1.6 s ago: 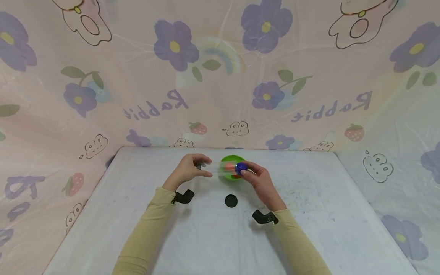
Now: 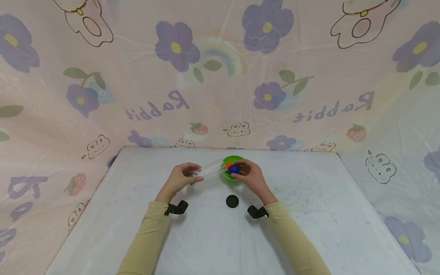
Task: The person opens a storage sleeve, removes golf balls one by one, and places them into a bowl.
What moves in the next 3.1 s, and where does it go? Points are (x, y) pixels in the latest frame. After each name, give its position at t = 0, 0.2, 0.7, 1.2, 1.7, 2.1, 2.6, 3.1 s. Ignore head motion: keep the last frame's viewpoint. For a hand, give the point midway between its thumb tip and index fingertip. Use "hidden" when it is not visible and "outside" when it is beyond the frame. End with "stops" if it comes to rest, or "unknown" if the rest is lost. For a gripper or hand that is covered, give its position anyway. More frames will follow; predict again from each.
clear plastic storage tube: (208, 170) (208, 170) (209, 170) (209, 170) (208, 171) (206, 171) (203, 175) (206, 180)
left hand: (203, 174) (203, 174) (204, 173) (203, 174) (203, 174) (203, 175) (204, 174) (209, 183)
right hand: (234, 170) (234, 170) (232, 172) (234, 171) (237, 168) (239, 170) (241, 178) (248, 182)

